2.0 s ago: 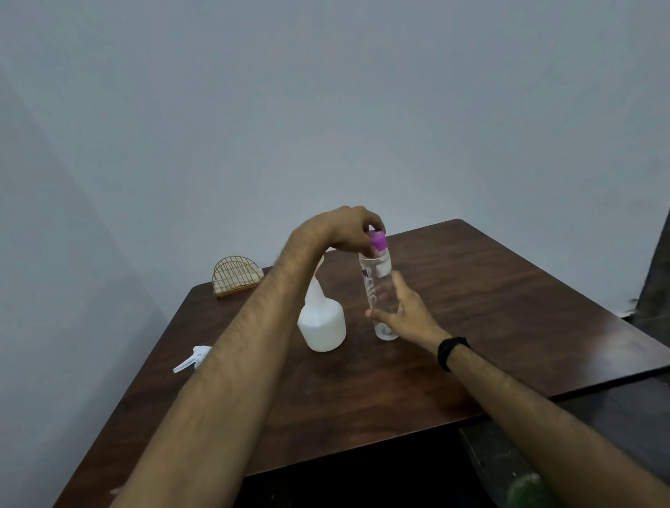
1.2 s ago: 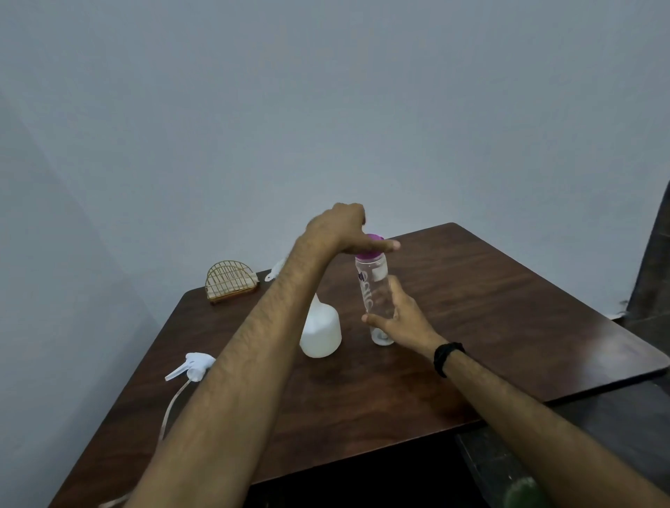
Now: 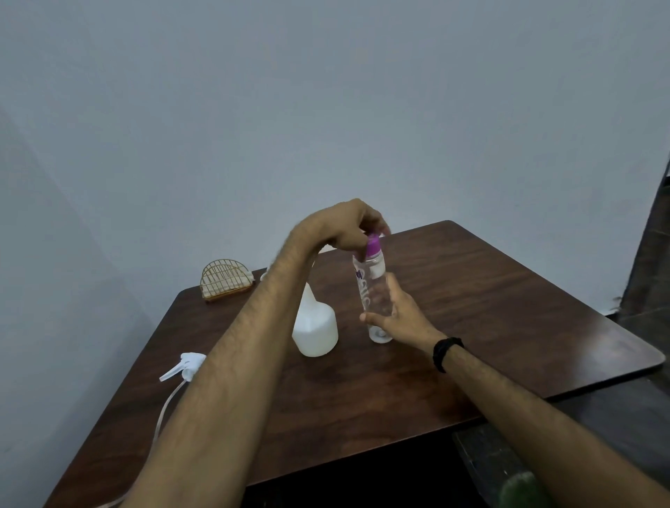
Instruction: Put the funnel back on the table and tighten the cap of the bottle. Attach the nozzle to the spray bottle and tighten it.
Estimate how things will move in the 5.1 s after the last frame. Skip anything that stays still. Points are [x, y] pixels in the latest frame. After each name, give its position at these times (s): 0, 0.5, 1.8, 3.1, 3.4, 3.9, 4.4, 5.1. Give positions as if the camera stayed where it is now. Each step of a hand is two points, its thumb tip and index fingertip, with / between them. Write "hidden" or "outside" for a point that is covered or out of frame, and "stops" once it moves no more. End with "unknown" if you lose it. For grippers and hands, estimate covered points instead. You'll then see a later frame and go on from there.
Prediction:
clear plastic water bottle: [374, 293] [375, 293] [406, 284] [375, 221] stops
purple bottle cap: [372, 245] [366, 249] [398, 235] [370, 190] stops
white plastic funnel: [284, 269] [284, 269] [284, 269] [284, 269] [284, 269] [284, 269] [284, 269] [318, 231]
left hand: [361, 249]/[383, 234] [414, 234]/[385, 227] [421, 239]/[398, 212] [394, 282]/[369, 272] [395, 283]/[368, 273] [395, 297]/[370, 284] [383, 336]/[366, 315] [384, 340]/[368, 320]
right hand: [359, 314]/[370, 283] [360, 313]/[371, 281] [395, 307]/[397, 262] [367, 244]/[376, 228] [366, 242]/[380, 229] [379, 283]/[385, 269] [322, 297]/[322, 273] [313, 248]/[310, 247]

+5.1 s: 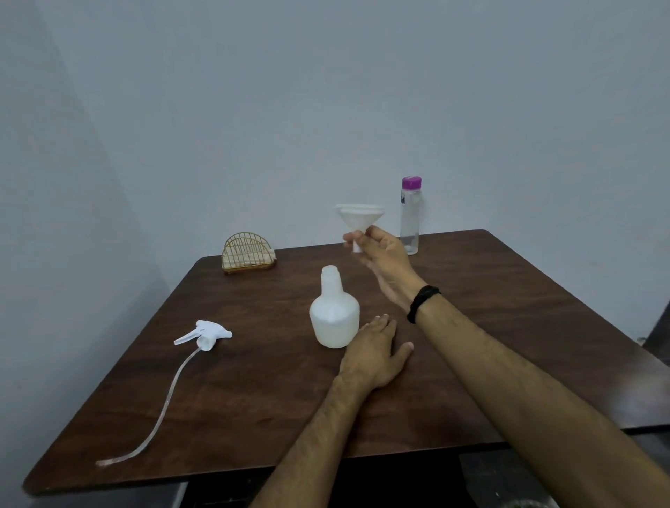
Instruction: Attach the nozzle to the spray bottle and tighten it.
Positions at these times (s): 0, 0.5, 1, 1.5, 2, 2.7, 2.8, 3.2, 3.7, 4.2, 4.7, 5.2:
white plastic funnel: [360, 217] [449, 282] [458, 276] [442, 244] stops
white spray nozzle with tube: [208, 334] [208, 334] [208, 334] [208, 334] [208, 334] [208, 334] [208, 334] [208, 334] [216, 328] [251, 194] [243, 141] [240, 149]
left hand: [409, 342]/[392, 318] [417, 331]/[394, 307] [432, 305]/[402, 286] [436, 293]/[406, 275] [436, 292]/[406, 275] [398, 354]/[395, 327] [379, 364]/[382, 345] [246, 313]/[226, 300] [234, 336]/[212, 334] [265, 191]/[259, 208] [258, 138]/[263, 151] [256, 147]/[262, 159]
right hand: [353, 234]/[349, 233] [453, 273]/[457, 271] [454, 267]/[460, 267] [444, 238]/[447, 238] [436, 247]/[453, 236] [390, 290]/[386, 281] [380, 286]/[374, 279] [330, 314]/[334, 286] [330, 318]/[334, 288] [312, 274]/[313, 252] [334, 227]/[327, 221] [331, 241]/[324, 235]

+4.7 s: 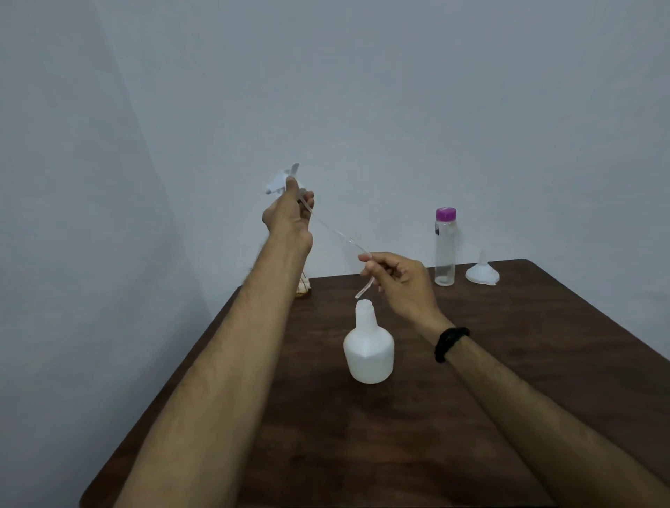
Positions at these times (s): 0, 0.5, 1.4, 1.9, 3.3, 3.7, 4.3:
white spray bottle body: [368, 349] [368, 349] [366, 350] [371, 348] [373, 349] [374, 350] [386, 360]
white spray nozzle with tube: [284, 183] [281, 190] [349, 270] [356, 286] [358, 286] [357, 285] [364, 287]
left hand: [298, 180]/[302, 192] [296, 188]/[301, 198] [364, 282]/[365, 280] [364, 300]/[371, 295] [360, 305]/[365, 297] [365, 301]/[367, 295] [393, 323]/[390, 328]
right hand: [369, 263]/[362, 257] [365, 276]/[358, 269] [357, 313]/[353, 309] [358, 328]/[359, 318] [357, 329]/[359, 322] [360, 334]/[360, 315] [356, 310]/[357, 282]

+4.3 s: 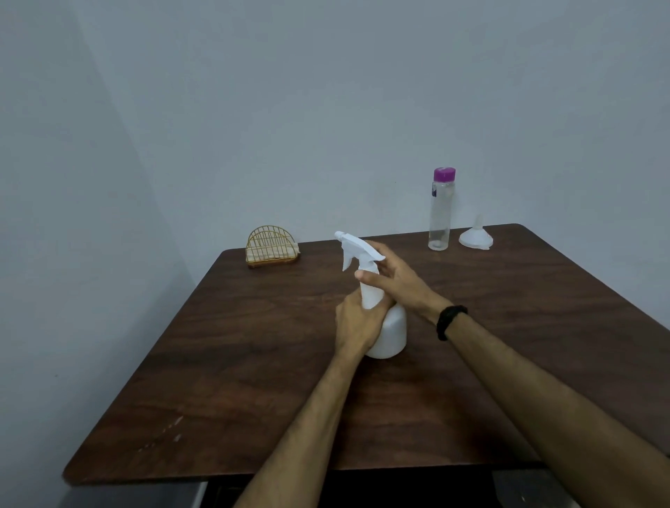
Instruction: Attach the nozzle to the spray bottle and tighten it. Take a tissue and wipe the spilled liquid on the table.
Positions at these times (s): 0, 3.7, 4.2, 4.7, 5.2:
white spray bottle body: [384, 326] [413, 247] [410, 234] [403, 235] [403, 235]
white spray nozzle with tube: [360, 251] [404, 201] [403, 190] stops
left hand: [392, 288]/[387, 294] [425, 251]/[397, 233] [423, 233]/[397, 217] [342, 270]/[326, 264] [298, 281]/[279, 272]
right hand: [354, 274]/[354, 246] [424, 276]/[426, 260] [416, 279]/[421, 261] [412, 282]/[415, 267] [324, 257]/[325, 247]

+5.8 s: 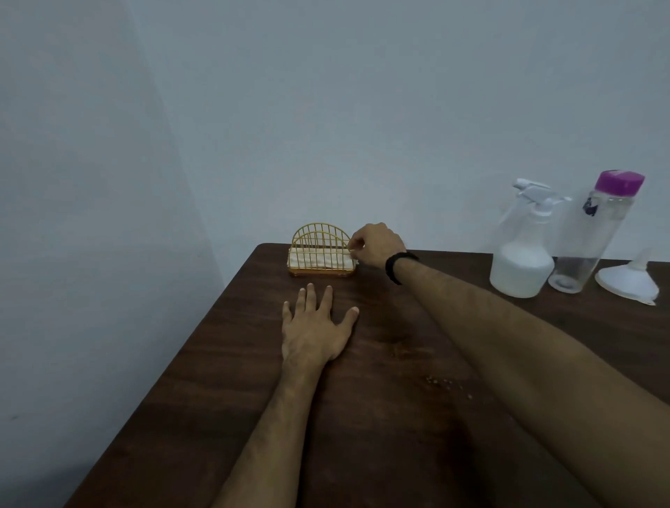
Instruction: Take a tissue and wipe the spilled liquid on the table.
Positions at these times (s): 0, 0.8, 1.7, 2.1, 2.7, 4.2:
white paper tissue: hidden hidden [336, 255] [335, 249] [343, 251] [450, 319]
left hand: [354, 307]/[327, 283] [354, 305]/[327, 283] [355, 305]/[326, 282] [354, 305]/[327, 283] [355, 306]/[327, 283] [430, 309]/[431, 309]
right hand: [352, 252]/[351, 249] [348, 257]/[348, 254] [349, 250]/[349, 251] [352, 239]/[351, 236] [354, 250]/[357, 243] [432, 256]/[439, 278]

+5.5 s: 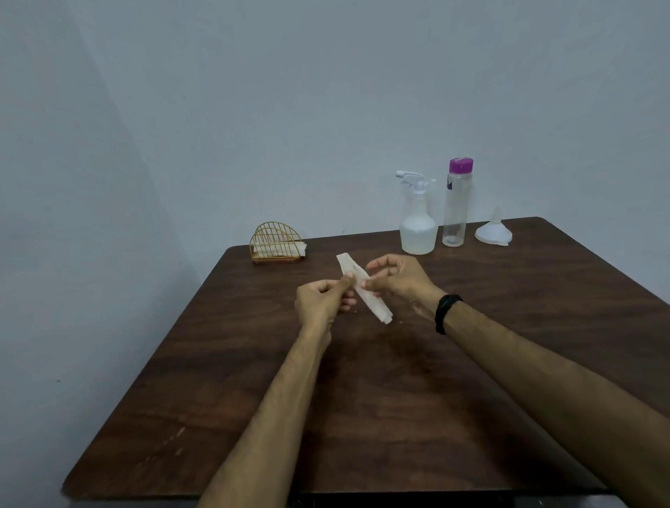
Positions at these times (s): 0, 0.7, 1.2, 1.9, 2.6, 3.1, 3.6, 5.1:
white paper tissue: [364, 288] [369, 286] [410, 292] [410, 297] [393, 299] [381, 296] [364, 310] [350, 291]
left hand: [354, 275]/[349, 287] [349, 280]/[351, 284] [318, 288]/[321, 277] [315, 308]/[310, 295] [326, 310]/[311, 292] [327, 309]/[312, 292] [328, 309]/[313, 291] [325, 322]/[313, 299]
right hand: [361, 288]/[368, 272] [378, 278]/[372, 271] [416, 274]/[399, 283] [414, 300]/[406, 280] [395, 300]/[387, 289] [387, 293]/[375, 291] [359, 314]/[357, 314] [346, 290]/[348, 289]

